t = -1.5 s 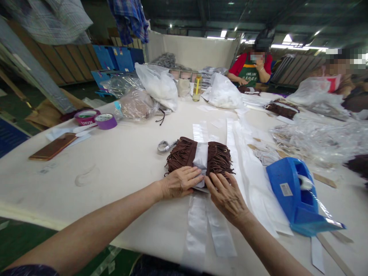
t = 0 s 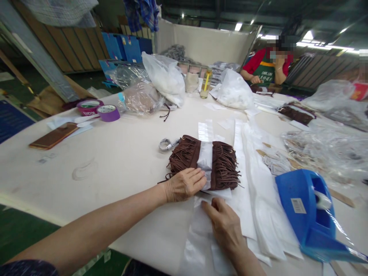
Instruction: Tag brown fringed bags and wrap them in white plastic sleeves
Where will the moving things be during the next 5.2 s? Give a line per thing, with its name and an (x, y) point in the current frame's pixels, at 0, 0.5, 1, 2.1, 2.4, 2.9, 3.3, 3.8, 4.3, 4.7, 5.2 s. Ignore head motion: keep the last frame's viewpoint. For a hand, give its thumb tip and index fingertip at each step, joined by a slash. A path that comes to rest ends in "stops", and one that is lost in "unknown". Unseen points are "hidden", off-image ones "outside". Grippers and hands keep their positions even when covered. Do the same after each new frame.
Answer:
piece of clear tape: hidden hidden hidden hidden hidden hidden hidden (341, 269) (227, 183) (201, 164) (212, 156)
left hand: (199, 187)/(206, 180) (201, 190)/(206, 184) (199, 193)/(203, 193) (197, 182)/(202, 175) (203, 187)/(210, 180) (200, 189)/(208, 179) stops
right hand: (211, 208)/(201, 202) (207, 208)/(199, 207) (211, 205)/(201, 201) (203, 174)/(206, 179) (204, 170)/(207, 178) (238, 172)/(239, 171) (350, 224)/(339, 234) (352, 275)/outside (225, 178)/(228, 190) (207, 163)/(207, 169) (213, 153)/(215, 158)

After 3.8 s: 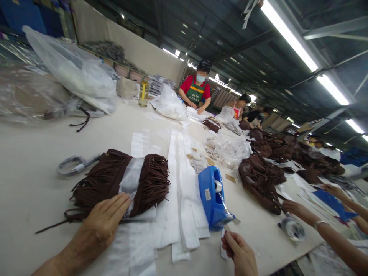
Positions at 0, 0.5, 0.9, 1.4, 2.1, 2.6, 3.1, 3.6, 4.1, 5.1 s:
brown fringed bag: (127, 184) (125, 185) (125, 185) (123, 185) (119, 182) (121, 182) (122, 183) (122, 186) (123, 187) (124, 181)
white plastic wrapping strip: (132, 178) (127, 178) (129, 171) (128, 176) (123, 177) (124, 177) stops
piece of clear tape: (224, 232) (142, 201) (125, 183) (127, 175) (115, 206) (121, 206) (139, 192) (125, 186) (129, 185) hidden
left hand: (113, 217)/(132, 203) (120, 216)/(131, 201) (125, 214)/(132, 202) (122, 210)/(130, 201) (122, 206)/(126, 203) (120, 207)/(126, 201) (126, 212)/(127, 201) (128, 212)/(128, 203) (130, 209)/(129, 203) (124, 218)/(124, 210)
right hand: (227, 234)/(225, 241) (140, 196)/(143, 209) (133, 181)/(132, 188) (127, 171)/(131, 177) (116, 201)/(123, 206) (119, 203)/(133, 210) (146, 192)/(147, 201) (133, 180)/(133, 188) (132, 180)/(134, 177) (132, 212)/(119, 204)

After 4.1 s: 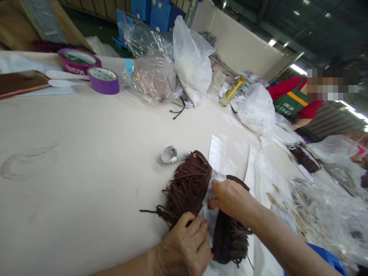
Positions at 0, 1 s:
brown fringed bag: (206, 207) (215, 207)
white plastic wrapping strip: (212, 195) (217, 204)
left hand: (214, 251)/(211, 237) (206, 256)/(207, 245)
right hand: (212, 200)/(215, 198) (217, 258)/(207, 238)

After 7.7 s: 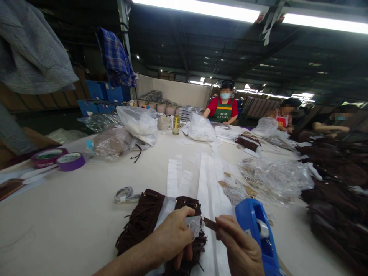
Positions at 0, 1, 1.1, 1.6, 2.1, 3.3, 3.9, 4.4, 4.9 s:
brown fringed bag: (159, 226) (159, 226) (159, 226) (159, 226) (159, 226) (159, 226) (159, 226) (153, 216) (151, 218)
brown hang tag with string and translucent label: (210, 225) (222, 228) (221, 229) (223, 234) (216, 231) (183, 195) (151, 182) (148, 186) hidden
left hand: (199, 235)/(198, 215) (197, 241)/(208, 212) (198, 241)/(208, 213) (210, 265)/(218, 238) (197, 242)/(205, 225) (153, 195)/(157, 194) (150, 184)/(153, 183) (143, 197)/(145, 191) (137, 196)/(135, 198)
right hand: (221, 233)/(219, 222) (227, 224)/(228, 217) (225, 223)/(226, 217) (229, 219)/(216, 224) (220, 230)/(219, 224) unknown

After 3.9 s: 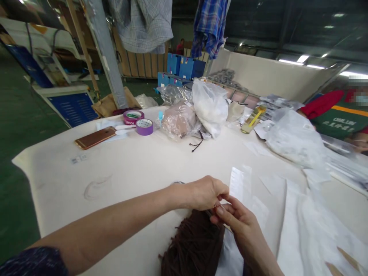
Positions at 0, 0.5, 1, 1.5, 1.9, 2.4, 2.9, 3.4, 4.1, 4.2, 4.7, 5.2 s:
brown fringed bag: (200, 249) (199, 237) (196, 237) (194, 236) (196, 235) (194, 227) (192, 224) (192, 220) (192, 226) (192, 227) (186, 228) (190, 210)
brown hang tag with string and translucent label: (221, 209) (207, 200) hidden hidden hidden hidden hidden hidden hidden hidden hidden hidden
left hand: (216, 207)/(223, 210) (198, 210)/(201, 203) (190, 202)/(187, 204) (184, 198)/(189, 200) (191, 204)/(188, 203) (190, 196)/(189, 198) (189, 195)/(188, 198) (187, 193)/(188, 199) (188, 203)/(183, 205) (189, 202)/(186, 204) (185, 206)/(181, 210) (175, 203)/(173, 207)
right hand: (217, 207)/(213, 197) (213, 199)/(211, 205) (203, 206)/(201, 210) (204, 207)/(202, 208) (204, 207)/(202, 208) (203, 191)/(200, 192) (200, 191)/(197, 194) (196, 192)/(195, 196) (192, 192)/(193, 201) (193, 193)/(193, 201) (191, 195)/(190, 200) (187, 200)/(184, 200)

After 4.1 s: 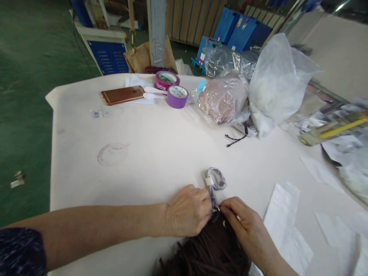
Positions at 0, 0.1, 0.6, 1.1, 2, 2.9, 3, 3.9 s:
brown fringed bag: (213, 251) (213, 253) (205, 253) (225, 244) stops
brown hang tag with string and translucent label: hidden hidden hidden hidden hidden (240, 197) (235, 195) (240, 218)
left hand: (210, 214)/(204, 212) (212, 213)/(206, 212) (204, 214)/(199, 218) (196, 209)/(193, 216) (215, 208)/(216, 208) (216, 197)/(213, 200) (217, 198)/(214, 201) (217, 200)/(214, 203)
right hand: (223, 205)/(220, 216) (223, 205)/(221, 216) (219, 207)/(214, 211) (213, 212)/(207, 209) (220, 211)/(213, 204) (233, 205)/(226, 184) (230, 204)/(226, 184) (248, 223)/(235, 213)

